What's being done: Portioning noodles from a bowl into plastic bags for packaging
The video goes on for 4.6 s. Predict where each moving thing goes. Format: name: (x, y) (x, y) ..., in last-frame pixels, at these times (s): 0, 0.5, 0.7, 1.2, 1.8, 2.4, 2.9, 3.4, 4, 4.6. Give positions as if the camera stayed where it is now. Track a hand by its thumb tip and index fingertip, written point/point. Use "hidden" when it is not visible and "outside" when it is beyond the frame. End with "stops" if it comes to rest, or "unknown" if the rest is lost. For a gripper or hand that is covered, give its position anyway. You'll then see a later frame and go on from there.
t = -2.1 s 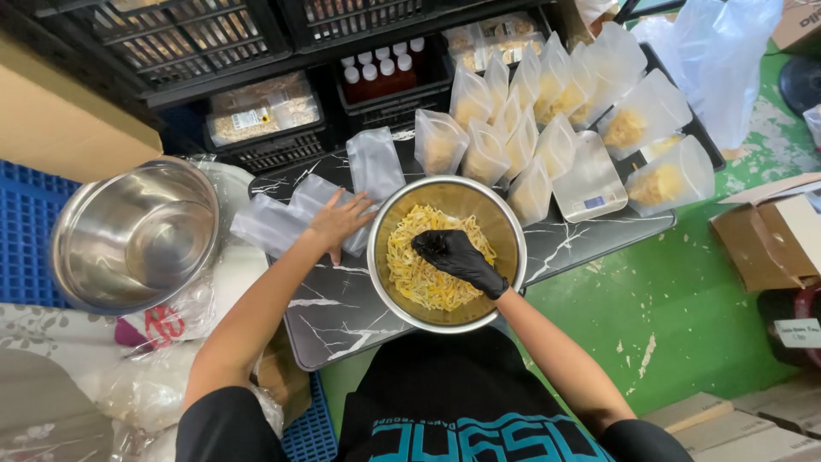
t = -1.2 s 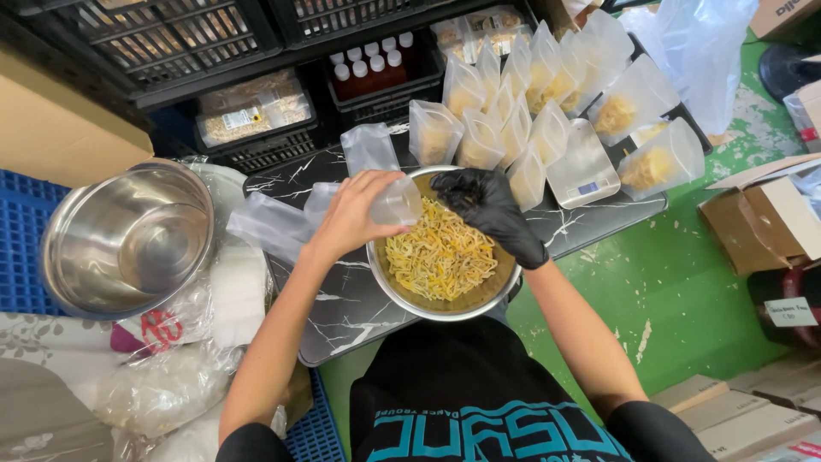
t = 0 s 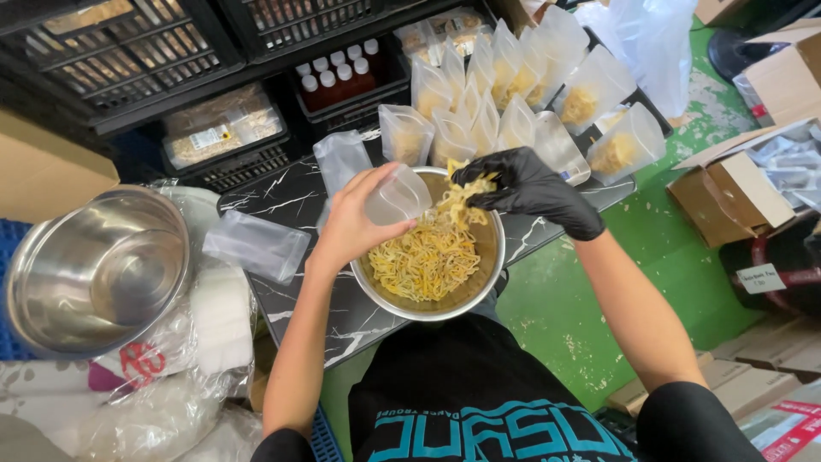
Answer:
translucent plastic pouch: (391, 201) (420, 199) (421, 197) (423, 206) (434, 205) (434, 206) (421, 179) (615, 92) (602, 109) (596, 109)
handful of yellow noodles: (462, 199) (441, 190) (439, 190) (454, 202) (458, 198) (440, 204) (428, 203) (597, 128) (590, 126) (584, 124)
left hand: (414, 231)/(400, 166) (447, 233)/(425, 162) (445, 234)/(423, 160) (451, 242)/(437, 171) (458, 244)/(447, 166) (452, 234)/(438, 163) (399, 174)/(418, 128) (637, 104)/(636, 19) (597, 151)/(610, 60) (526, 113)/(524, 69)
right hand: (462, 212)/(458, 184) (442, 212)/(455, 199) (452, 193)/(460, 188) (478, 160)/(475, 148) (469, 177)/(464, 174) (475, 149)/(476, 153) (480, 173)/(474, 178) (557, 218)/(541, 211) (463, 258)/(452, 246) (423, 256)/(423, 245)

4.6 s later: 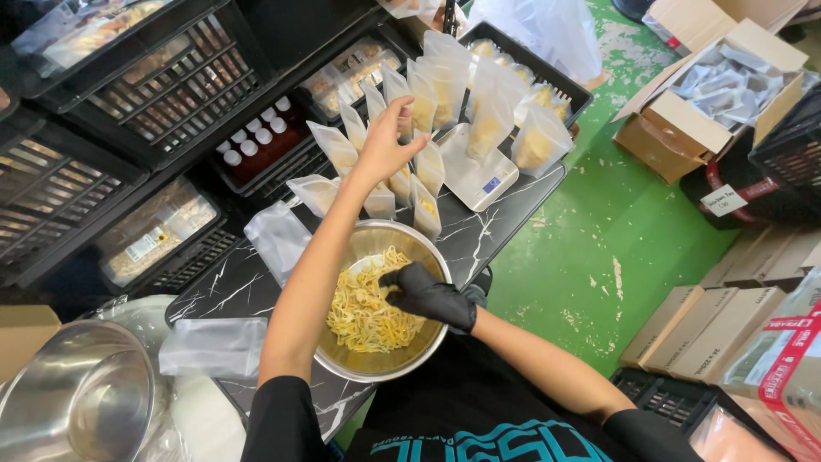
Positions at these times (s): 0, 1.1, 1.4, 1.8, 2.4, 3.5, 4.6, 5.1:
translucent plastic pouch: (490, 118) (484, 104) (347, 154) (282, 264) (340, 274) (389, 259) (480, 138) (480, 138)
small clump of yellow noodles: hidden hidden (379, 263) (370, 267) (347, 252) hidden hidden hidden
left hand: (428, 140)/(412, 100) (503, 104)/(474, 74) (354, 141)/(317, 100) (304, 270)/(269, 223) (373, 299)/(336, 236) (421, 294)/(379, 217) (459, 153)/(427, 123) (355, 231)/(345, 221)
right hand: (383, 296)/(381, 284) (408, 253)/(398, 249) (387, 260)/(378, 246) (372, 258)/(372, 241) (345, 250)/(337, 226) (449, 195)/(437, 210) (422, 278)/(417, 278) (379, 318)/(371, 310)

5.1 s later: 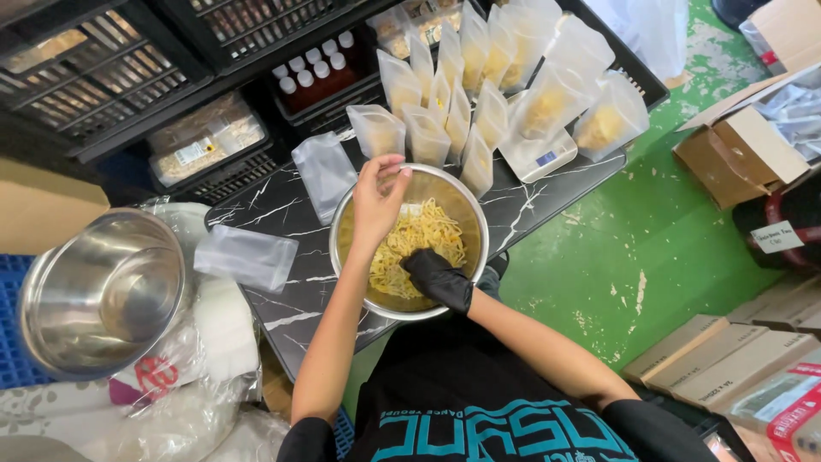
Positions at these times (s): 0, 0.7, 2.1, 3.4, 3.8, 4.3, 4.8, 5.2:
left hand: (410, 171)/(402, 159) (439, 138)/(438, 119) (585, 123)/(533, 72) (391, 236)/(372, 215) (434, 221)/(405, 205) (610, 127)/(552, 78) (587, 120)/(539, 70) (586, 122)/(540, 72)
right hand: (404, 271)/(398, 261) (542, 132)/(547, 104) (576, 81)/(581, 68) (424, 254)/(419, 246) (489, 181)/(485, 151) (625, 42)/(634, 8) (584, 74)/(588, 50) (588, 70)/(585, 53)

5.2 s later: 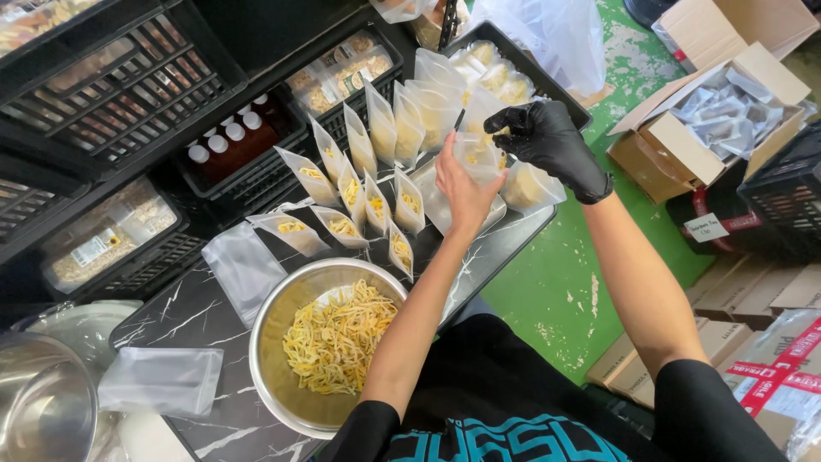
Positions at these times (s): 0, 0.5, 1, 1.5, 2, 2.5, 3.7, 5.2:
translucent plastic pouch: (476, 159) (476, 159) (476, 159) (476, 159) (476, 159) (476, 159) (474, 186) (364, 343)
translucent plastic pouch: (244, 272) (244, 272) (244, 272) (244, 272) (244, 272) (244, 272) (244, 272) (210, 253)
left hand: (506, 177)/(452, 133) (512, 188)/(450, 136) (388, 345)/(331, 324) (342, 364)/(304, 347) (335, 349)/(309, 337) (320, 341)/(301, 332) (263, 370)/(233, 364) (246, 283)/(196, 215)
right hand: (496, 139)/(490, 123) (497, 133)/(495, 114) (400, 296)/(394, 269) (362, 375)/(360, 360) (464, 241)/(459, 226) (527, 110)/(511, 99) (491, 163)/(495, 162) (405, 287)/(407, 275)

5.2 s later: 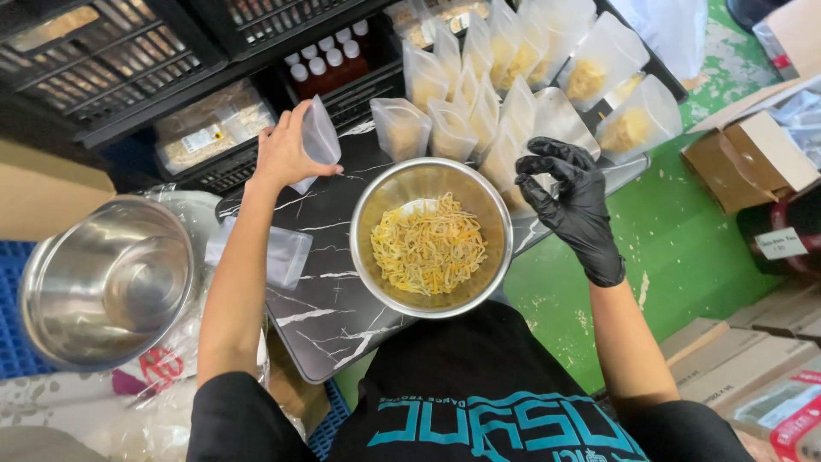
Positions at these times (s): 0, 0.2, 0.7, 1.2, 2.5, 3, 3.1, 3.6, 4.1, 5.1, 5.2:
translucent plastic pouch: (314, 144) (335, 156) (382, 184) (369, 211) (339, 248) (359, 239) (377, 231) (420, 214) (416, 212) (422, 215) (423, 215)
handful of yellow noodles: hidden hidden hidden hidden hidden (439, 215) (447, 206) (464, 200) (441, 209) (462, 205) (466, 203)
left hand: (341, 178)/(309, 106) (359, 194)/(327, 125) (407, 225)/(398, 150) (394, 235)/(366, 184) (374, 271)/(342, 214) (392, 267)/(376, 204) (411, 263)/(390, 195) (453, 244)/(425, 179) (449, 237)/(418, 174) (454, 242)/(432, 178) (457, 240)/(436, 178)
right hand: (514, 177)/(519, 165) (459, 183)/(462, 166) (410, 198)/(415, 195) (415, 177)/(411, 167) (440, 267)/(407, 234) (433, 250)/(424, 188) (443, 244)/(422, 169) (465, 233)/(451, 176) (438, 208)/(436, 189) (475, 202)/(477, 182) (481, 203)/(480, 178)

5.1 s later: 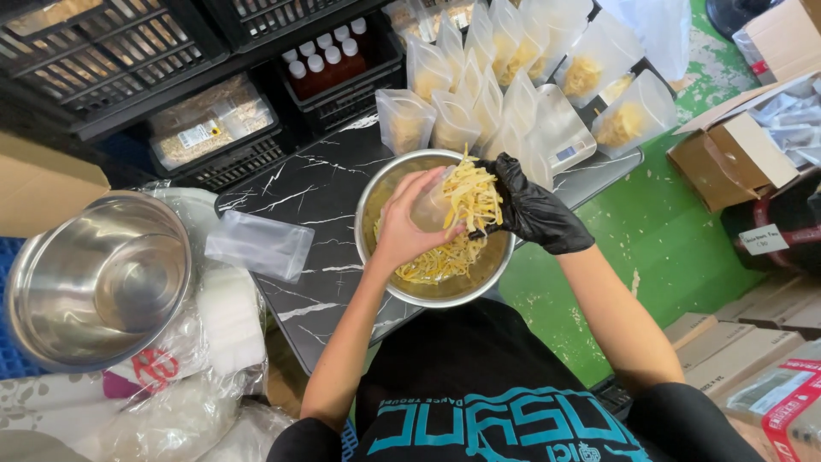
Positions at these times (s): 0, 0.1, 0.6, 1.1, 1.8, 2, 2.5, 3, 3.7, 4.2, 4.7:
translucent plastic pouch: (430, 207) (430, 208) (435, 207) (430, 205) (436, 202) (436, 202) (435, 205) (458, 190) (598, 99) (581, 100) (589, 103)
handful of yellow noodles: (471, 195) (474, 194) (464, 193) (435, 200) (442, 194) (441, 194) (440, 200) (461, 211) (602, 92) (584, 99) (583, 113)
left hand: (463, 231)/(442, 169) (466, 231)/(445, 169) (459, 234)/(437, 171) (454, 230)/(419, 166) (462, 227)/(431, 165) (458, 227)/(427, 166) (458, 233)/(430, 167) (463, 196)/(451, 145) (601, 115)/(615, 32) (592, 131)/(603, 33) (501, 108)/(493, 80)
right hand: (483, 193)/(486, 173) (488, 194)/(487, 169) (461, 177)/(451, 161) (477, 154)/(478, 152) (462, 210)/(478, 206) (463, 194)/(462, 184) (447, 196)/(449, 170) (534, 132)/(529, 130) (649, 189)/(636, 184) (609, 193)/(603, 181) (439, 242)/(421, 226)

